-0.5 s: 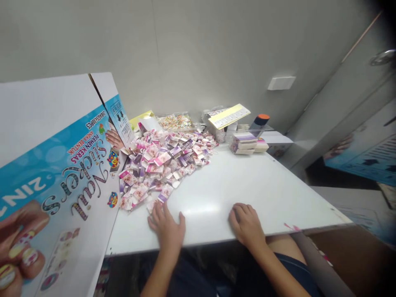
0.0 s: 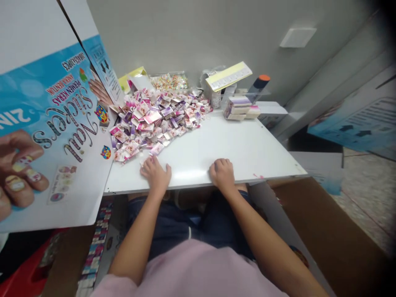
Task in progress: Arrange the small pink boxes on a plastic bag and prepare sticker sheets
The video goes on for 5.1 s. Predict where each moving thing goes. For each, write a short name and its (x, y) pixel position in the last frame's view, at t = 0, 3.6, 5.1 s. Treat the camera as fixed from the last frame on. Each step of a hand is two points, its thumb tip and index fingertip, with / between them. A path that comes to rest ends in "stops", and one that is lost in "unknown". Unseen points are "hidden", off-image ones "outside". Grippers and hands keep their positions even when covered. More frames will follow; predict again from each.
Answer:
yellow backing sheet: (228, 77) hidden (253, 81)

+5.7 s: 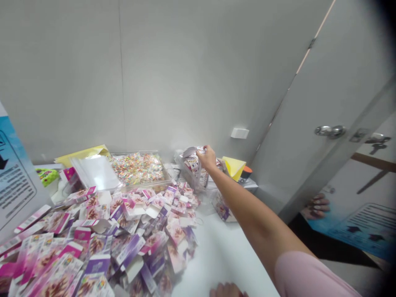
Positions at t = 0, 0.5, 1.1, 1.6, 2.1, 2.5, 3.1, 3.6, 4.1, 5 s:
stack of nail sticker strips: (197, 153) (230, 123) hidden hidden hidden hidden hidden hidden hidden hidden
right hand: (198, 151)/(203, 148) (237, 127)/(252, 117) unknown

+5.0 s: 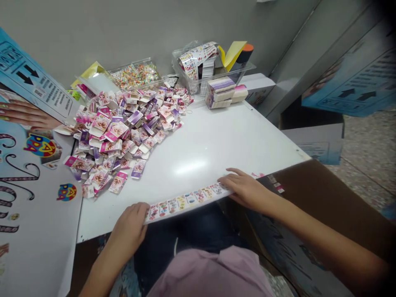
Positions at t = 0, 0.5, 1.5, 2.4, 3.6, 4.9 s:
stack of nail sticker strips: (187, 201) (184, 189) (182, 192) (184, 191) (189, 163) (193, 177)
left hand: (141, 221)/(150, 210) (146, 205)/(145, 198) (149, 206)/(145, 202) (150, 206)/(141, 196) (152, 181)/(150, 178) (175, 189)/(174, 173)
right hand: (229, 190)/(219, 186) (222, 182)/(218, 177) (188, 202)/(185, 181) (222, 187)/(226, 165) (231, 159)/(223, 155) (212, 182)/(209, 172)

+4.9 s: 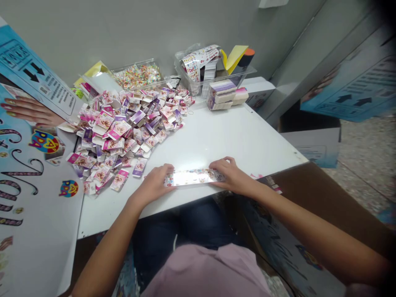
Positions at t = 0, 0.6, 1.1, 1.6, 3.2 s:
stack of nail sticker strips: (194, 177) (187, 167) (191, 144) (195, 150) (195, 150)
second stack of nail sticker strips: hidden (177, 184) (177, 184) (192, 176) (144, 186)
left hand: (175, 188)/(174, 172) (179, 176)/(175, 161) (185, 152)/(182, 143) (181, 186)/(178, 168) (126, 186)/(113, 174)
right hand: (212, 181)/(209, 171) (202, 181)/(207, 171) (201, 149)/(203, 142) (199, 162)/(199, 155) (197, 192)/(192, 191)

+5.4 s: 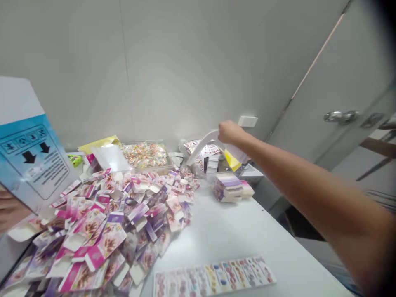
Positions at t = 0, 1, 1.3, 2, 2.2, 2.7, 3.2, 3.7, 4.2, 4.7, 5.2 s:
stack of nail sticker strips: (213, 278) (213, 278) (213, 278) (213, 278) (213, 278) (212, 256) outside outside outside outside outside
second stack of nail sticker strips: (213, 135) (200, 146) hidden hidden hidden hidden hidden hidden hidden hidden hidden
thin bunch of nail sticker strips: hidden hidden (200, 157) outside outside hidden hidden hidden hidden hidden hidden
right hand: (221, 138)/(220, 136) (192, 157)/(195, 155) (205, 170)/(207, 171) outside outside (230, 294)/(226, 250) outside outside outside outside outside

